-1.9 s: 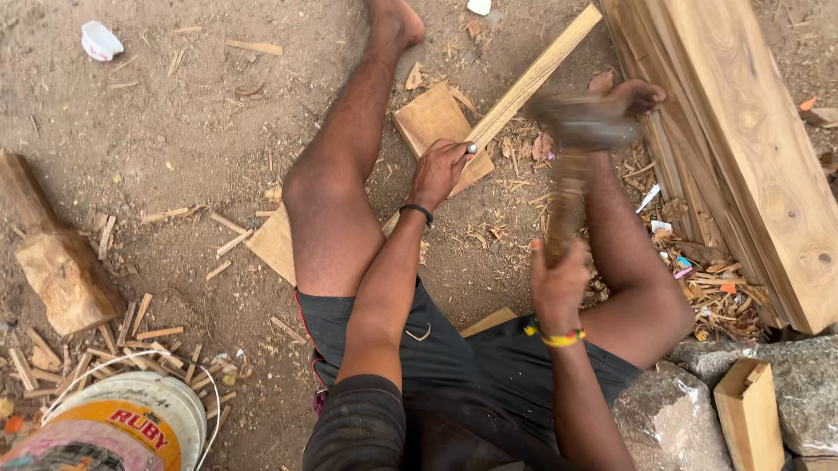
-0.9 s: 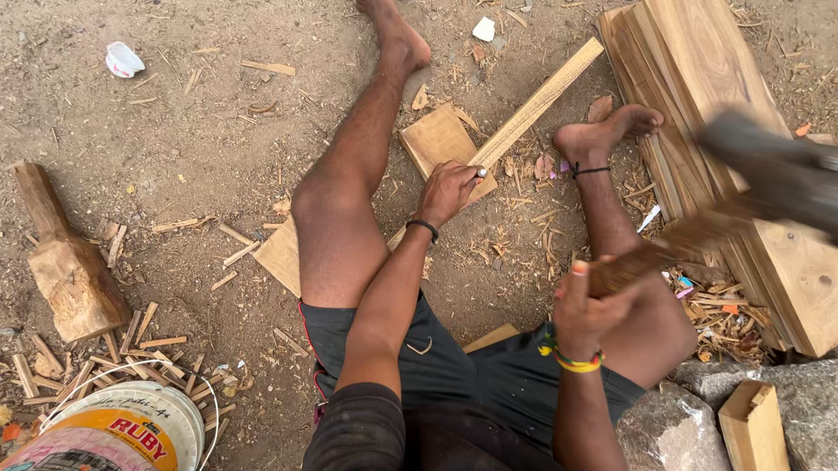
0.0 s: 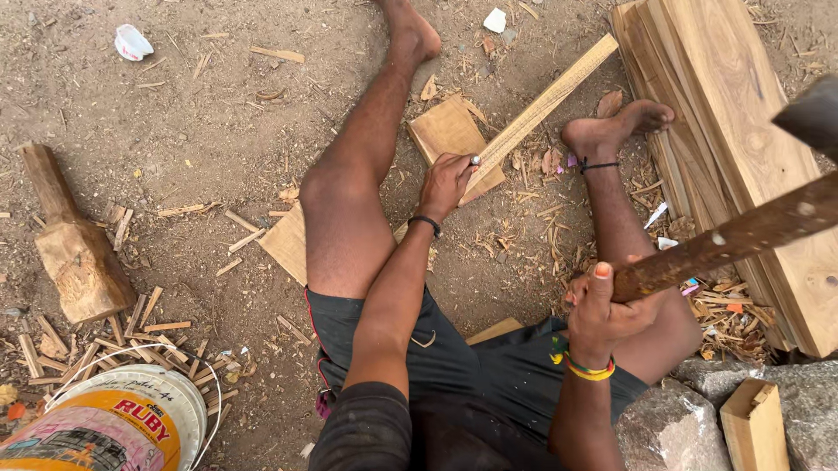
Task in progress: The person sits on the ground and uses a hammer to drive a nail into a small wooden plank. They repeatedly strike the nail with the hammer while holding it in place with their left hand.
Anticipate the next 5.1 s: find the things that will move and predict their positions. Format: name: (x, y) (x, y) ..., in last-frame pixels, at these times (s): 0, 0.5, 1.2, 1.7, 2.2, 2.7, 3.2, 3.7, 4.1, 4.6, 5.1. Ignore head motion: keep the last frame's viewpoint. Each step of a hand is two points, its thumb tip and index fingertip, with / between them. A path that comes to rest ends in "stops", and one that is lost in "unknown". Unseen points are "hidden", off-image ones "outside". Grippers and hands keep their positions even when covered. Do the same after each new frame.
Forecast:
wooden-handled hammer: (746, 229) (514, 200) (652, 215) (583, 203) (677, 220) (557, 219) (683, 202) (519, 213) (744, 234) (534, 208) (625, 223)
metal chisel: (471, 164) (475, 165) (477, 172) (477, 166) (483, 171) (462, 169) (472, 170) (474, 172) (474, 175) stops
left hand: (473, 168)/(475, 158) (472, 172)/(476, 162) (479, 174)/(481, 165) (479, 171)/(482, 164) (481, 179)/(486, 172) (465, 170)/(466, 160) (474, 175)/(475, 164) (469, 173)/(474, 161) (474, 178)/(478, 166) (473, 181)/(476, 175) (476, 184)/(479, 177)
right hand: (606, 265)/(630, 263) (514, 259)/(533, 256) (562, 260)/(587, 259) (541, 264)/(561, 271) (571, 261)/(591, 261) (531, 279)/(543, 283) (570, 267)/(592, 266) (520, 277)/(539, 278) (609, 277)/(629, 278) (531, 266)/(552, 262) (560, 280)/(579, 279)

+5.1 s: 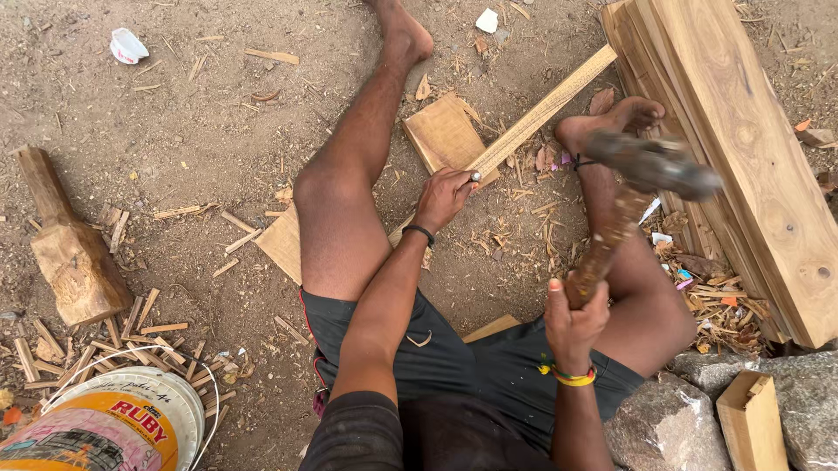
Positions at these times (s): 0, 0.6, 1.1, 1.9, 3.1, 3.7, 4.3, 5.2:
wooden-handled hammer: (618, 222) (586, 219) (523, 239) (507, 207) (528, 192) (688, 215) (514, 203) (688, 212)
metal chisel: (471, 179) (480, 180) (453, 155) (473, 152) (459, 147) (472, 157) stops
long narrow wooden strip: (505, 144) (505, 144) (505, 144) (514, 115) stops
left hand: (471, 183)/(474, 177) (477, 186)/(483, 175) (459, 164)/(461, 158) (467, 157)/(471, 144) (462, 154)/(464, 147) (472, 160)/(475, 150) (473, 163)/(477, 155) (474, 168)/(478, 157)
right hand: (554, 280)/(573, 278) (542, 275)/(563, 274) (507, 281)/(513, 287) (488, 241)/(495, 244) (511, 224)/(516, 213) (591, 230)/(611, 225) (514, 239)/(528, 239) (596, 237)/(611, 239)

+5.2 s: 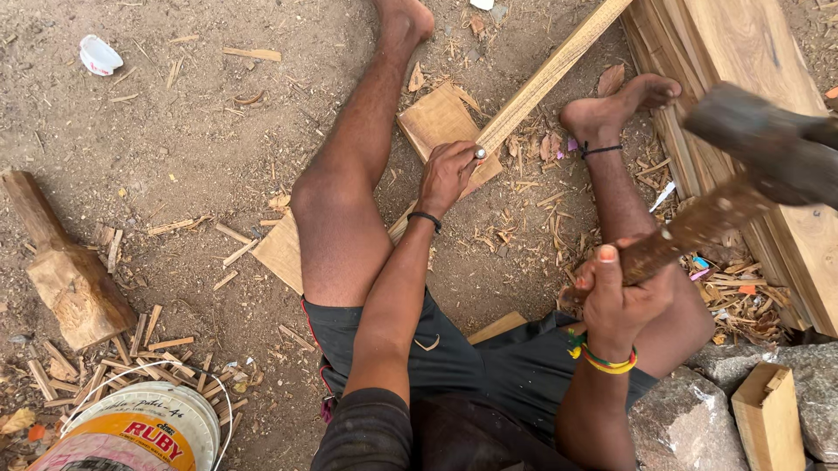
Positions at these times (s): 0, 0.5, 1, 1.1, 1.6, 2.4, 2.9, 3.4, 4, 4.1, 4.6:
wooden-handled hammer: (707, 216) (525, 202) (743, 246) (751, 263) (557, 196) (537, 183) (634, 194) (602, 190) (675, 215) (751, 262) (510, 214)
right hand: (605, 244)/(622, 245) (524, 249)/(538, 247) (646, 251)/(657, 250) (646, 261)/(659, 258) (538, 243)/(550, 248) (519, 225)/(539, 226) (571, 234)/(580, 236) (549, 234)/(561, 235) (586, 245)/(596, 246) (626, 261)/(636, 257) (514, 257)/(526, 254)

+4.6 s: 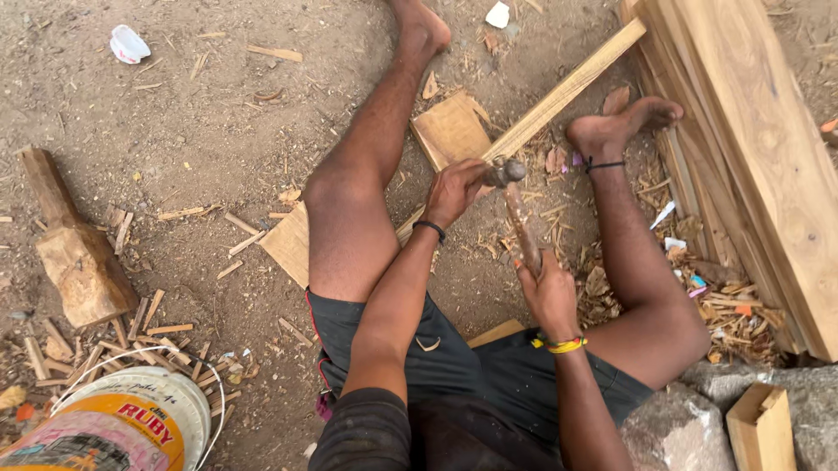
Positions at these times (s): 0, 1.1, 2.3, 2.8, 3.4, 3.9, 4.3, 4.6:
wooden-handled hammer: (520, 220) (525, 197) (520, 243) (531, 244) (541, 230) (657, 211) (606, 179) (529, 181)
metal chisel: (483, 171) (469, 148) (468, 160) (470, 147) (479, 146) (481, 146) (487, 148) (484, 139)
long narrow wooden strip: (522, 131) (522, 131) (535, 117) (534, 131) (531, 115) stops
left hand: (483, 170)/(489, 163) (470, 160)/(473, 149) (471, 164)/(469, 156) (473, 151)/(477, 141) (481, 151)/(484, 143) (479, 153)/(482, 143) stops
right hand: (522, 262)/(534, 259) (516, 244)/(531, 252) (504, 253)/(507, 257) (523, 249)/(517, 255) (516, 265)/(522, 265) (569, 265)/(590, 261) (551, 244)/(574, 239) (520, 256)/(540, 250)

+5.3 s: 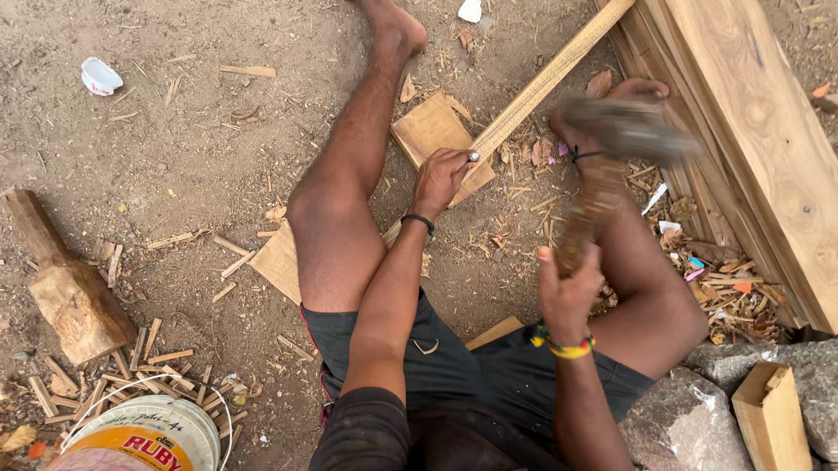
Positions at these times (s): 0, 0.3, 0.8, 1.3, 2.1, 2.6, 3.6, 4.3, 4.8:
wooden-handled hammer: (598, 194) (506, 208) (748, 258) (529, 213) (607, 183) (619, 206) (574, 224) (521, 216) (748, 278)
right hand: (544, 248)/(566, 243) (512, 265)/(529, 267) (624, 264)/(641, 254) (522, 274)/(542, 281) (552, 245)/(575, 245) (555, 268)/(571, 263) (536, 283)/(547, 277) (524, 269)/(540, 267) (600, 286)/(619, 274)

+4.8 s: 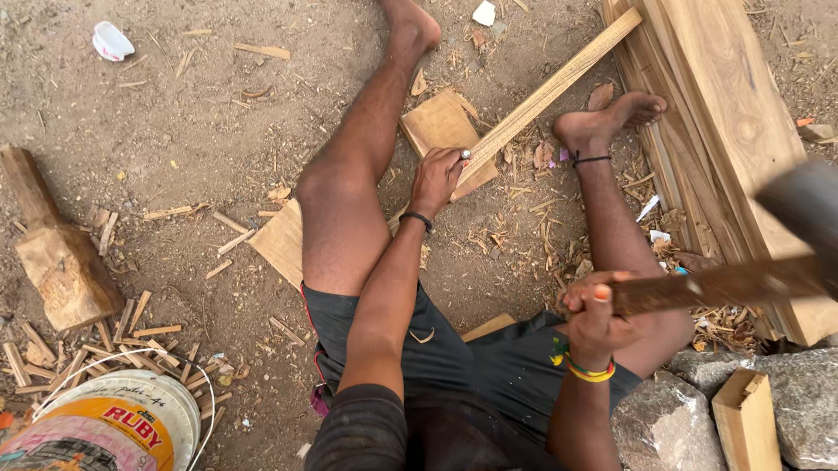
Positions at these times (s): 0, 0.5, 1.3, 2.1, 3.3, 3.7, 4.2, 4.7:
wooden-handled hammer: (740, 281) (508, 199) (739, 247) (754, 307) (713, 219) (502, 207) (723, 273) (521, 202)
metal chisel: (462, 157) (467, 157) (471, 167) (476, 168) (463, 158) (454, 153) (466, 163) (460, 154)
right hand: (600, 284)/(618, 274) (507, 250)/(525, 256) (597, 262)/(615, 253) (637, 291)/(646, 275) (575, 251)/(590, 240) (501, 269)/(515, 273) (608, 271)/(622, 257) (514, 264)/(528, 269)

